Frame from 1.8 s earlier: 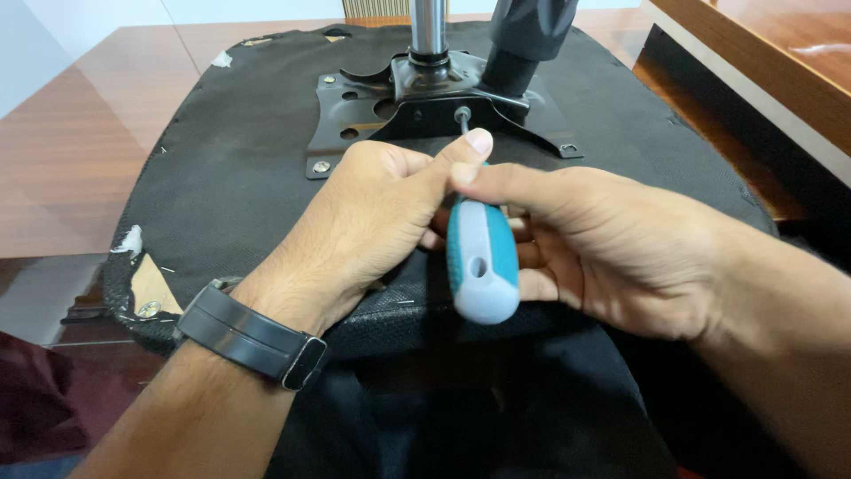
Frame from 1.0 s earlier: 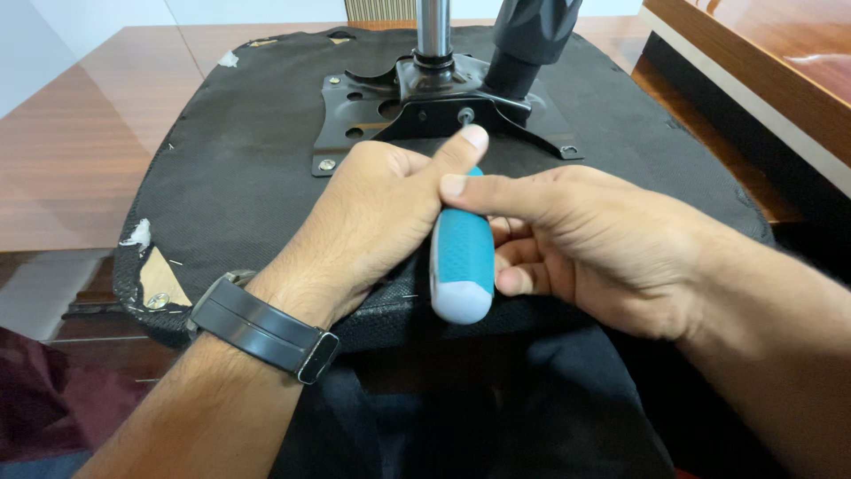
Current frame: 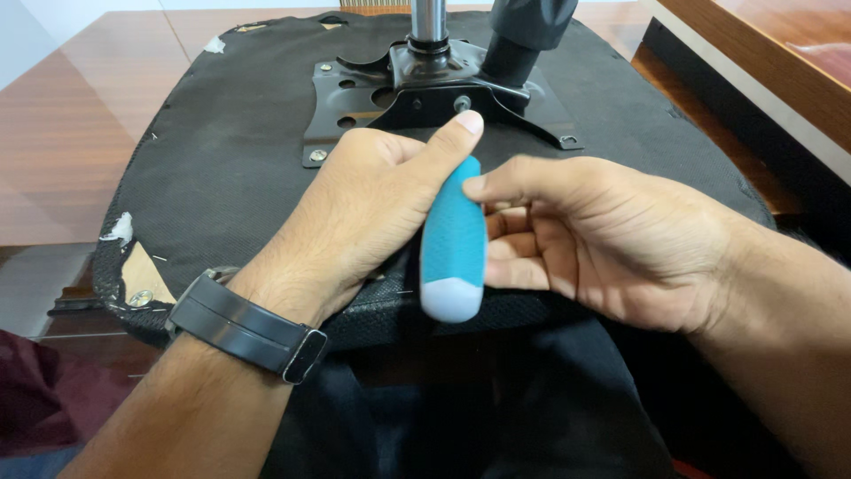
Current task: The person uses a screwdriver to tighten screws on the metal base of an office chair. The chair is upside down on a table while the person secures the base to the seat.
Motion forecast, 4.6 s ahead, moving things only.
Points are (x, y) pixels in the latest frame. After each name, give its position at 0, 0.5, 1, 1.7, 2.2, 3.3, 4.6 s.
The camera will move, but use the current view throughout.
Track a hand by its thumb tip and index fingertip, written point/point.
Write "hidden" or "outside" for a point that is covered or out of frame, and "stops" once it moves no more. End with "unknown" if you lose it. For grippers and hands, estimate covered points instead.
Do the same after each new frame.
right hand: (488, 183)/(466, 219) (478, 171)/(455, 210) (452, 163)/(452, 226) (480, 165)/(461, 207) (487, 180)/(464, 214) (448, 174)/(448, 234) (471, 183)/(453, 220)

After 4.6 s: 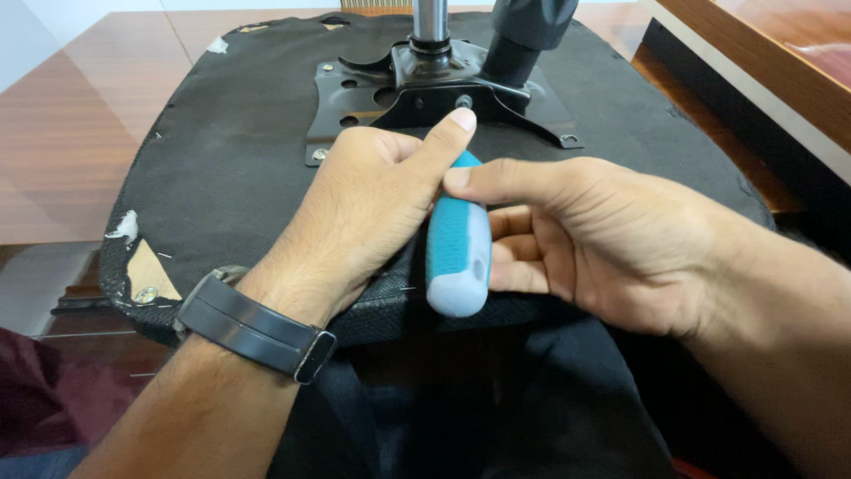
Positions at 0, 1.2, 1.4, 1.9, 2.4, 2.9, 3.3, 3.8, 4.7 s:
left hand: (460, 124)/(451, 210) (470, 124)/(467, 199) (471, 111)/(464, 198) (466, 103)/(459, 201) (470, 132)/(449, 218) (473, 133)/(454, 223) (466, 130)/(459, 215) (458, 122)/(444, 213) (473, 118)/(475, 203)
right hand: (469, 181)/(452, 217) (455, 181)/(482, 234) (459, 171)/(455, 217) (472, 174)/(457, 206) (449, 189)/(446, 235) (450, 180)/(458, 236) (451, 164)/(453, 231) (476, 170)/(451, 200) (456, 146)/(445, 215)

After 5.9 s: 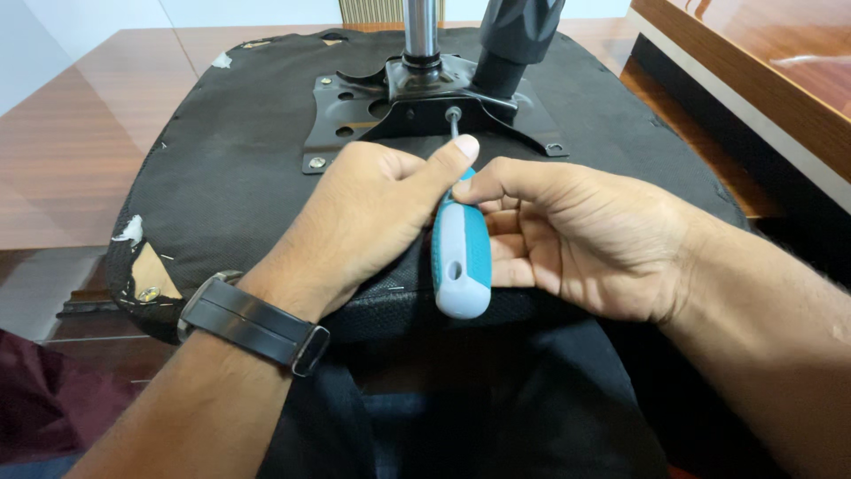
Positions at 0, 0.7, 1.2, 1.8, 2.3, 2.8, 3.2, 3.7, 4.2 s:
teal and grey screwdriver: (460, 226) (459, 223) (463, 233) (457, 227) (462, 250) (485, 233) (479, 235) (469, 229) (472, 232)
left hand: (468, 146)/(461, 221) (467, 126)/(469, 213) (475, 133)/(455, 221) (474, 139)/(442, 225) (479, 144)/(452, 224) (481, 144)/(453, 229) (476, 143)/(454, 226) (475, 149)/(445, 234) (467, 139)/(456, 218)
right hand: (462, 182)/(450, 210) (448, 158)/(444, 226) (455, 180)/(445, 240) (460, 184)/(462, 237) (454, 213)/(477, 253) (463, 171)/(468, 250) (458, 177)/(477, 243) (480, 170)/(463, 233) (479, 185)/(467, 238)

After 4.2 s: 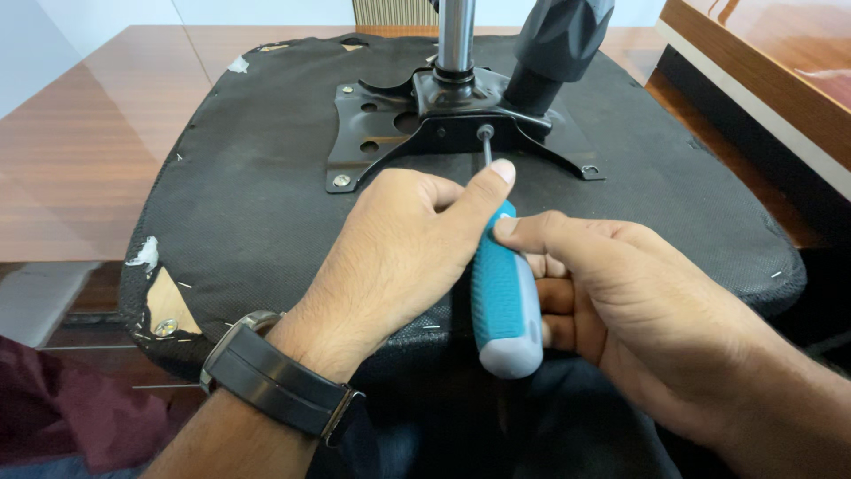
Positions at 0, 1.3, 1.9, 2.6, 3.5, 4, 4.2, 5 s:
teal and grey screwdriver: (501, 269) (509, 266) (507, 255) (514, 254) (511, 273) (504, 245) (492, 249) (487, 241)
left hand: (502, 172)/(483, 252) (505, 185)/(493, 245) (508, 164)/(490, 263) (498, 173)/(478, 253) (440, 145)/(440, 227) (462, 164)/(440, 248) (460, 177)/(447, 226) (458, 156)/(448, 237)
right hand: (511, 219)/(494, 272) (517, 219)/(482, 265) (521, 210)/(489, 245) (526, 205)/(489, 250) (503, 216)/(473, 279) (474, 178)/(450, 221) (461, 187)/(440, 219) (484, 194)/(454, 226)

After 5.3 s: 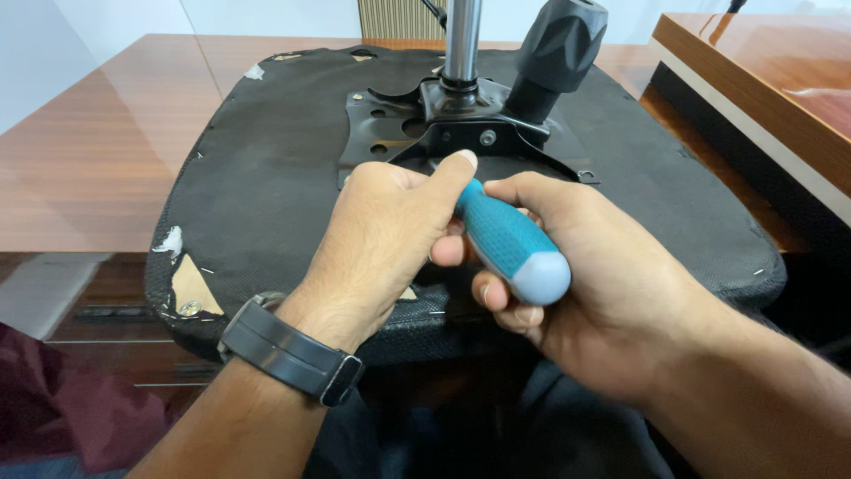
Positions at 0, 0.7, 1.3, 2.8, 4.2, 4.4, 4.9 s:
teal and grey screwdriver: (495, 226) (448, 161) (420, 191) (411, 176) (457, 171) (473, 151) (486, 130)
left hand: (465, 157)/(456, 239) (398, 115)/(438, 172) (400, 138)/(423, 176) (415, 217)/(404, 155) (413, 180)/(400, 143) (421, 171)/(400, 141) (430, 182)/(392, 138)
right hand: (488, 176)/(457, 215) (412, 170)/(439, 167) (388, 236)/(403, 150) (404, 230)/(411, 140) (420, 184)/(454, 144) (448, 164)/(464, 129) (487, 167)/(492, 93)

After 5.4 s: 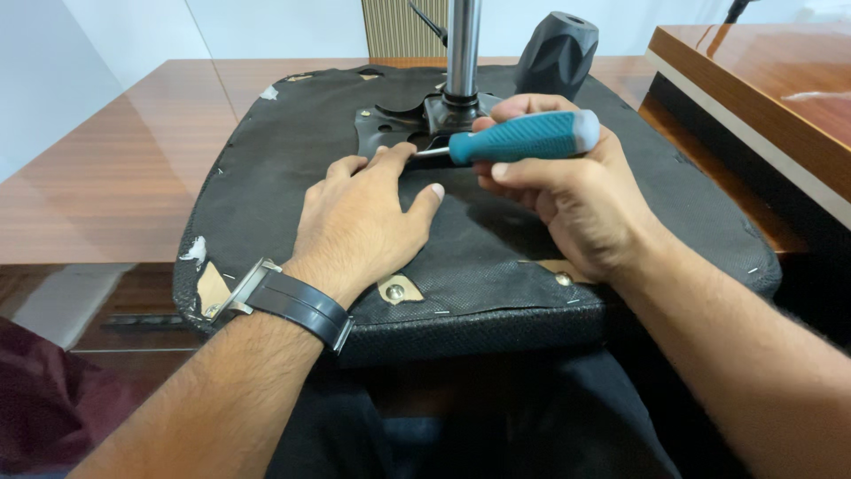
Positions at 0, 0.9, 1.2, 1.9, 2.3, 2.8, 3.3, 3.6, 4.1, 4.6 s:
teal and grey screwdriver: (497, 144) (472, 155) (464, 158) (487, 155) (472, 149) (454, 152) (461, 155) (467, 138) (457, 149) (457, 140)
left hand: (435, 198)/(405, 151) (422, 172)/(407, 149) (420, 187)/(408, 144) (425, 183)/(405, 167) (423, 174)/(408, 157) (416, 177)/(410, 156) (415, 173)/(409, 149) (409, 165)/(412, 153) (418, 170)/(415, 163) (421, 169)/(415, 159)
right hand: (496, 171)/(499, 116) (442, 181)/(461, 135) (435, 188)/(463, 161) (462, 154)/(489, 155) (461, 158)/(490, 153) (446, 175)/(460, 126) (445, 173)/(490, 151) (469, 159)/(496, 103) (450, 178)/(473, 119) (444, 181)/(474, 123)

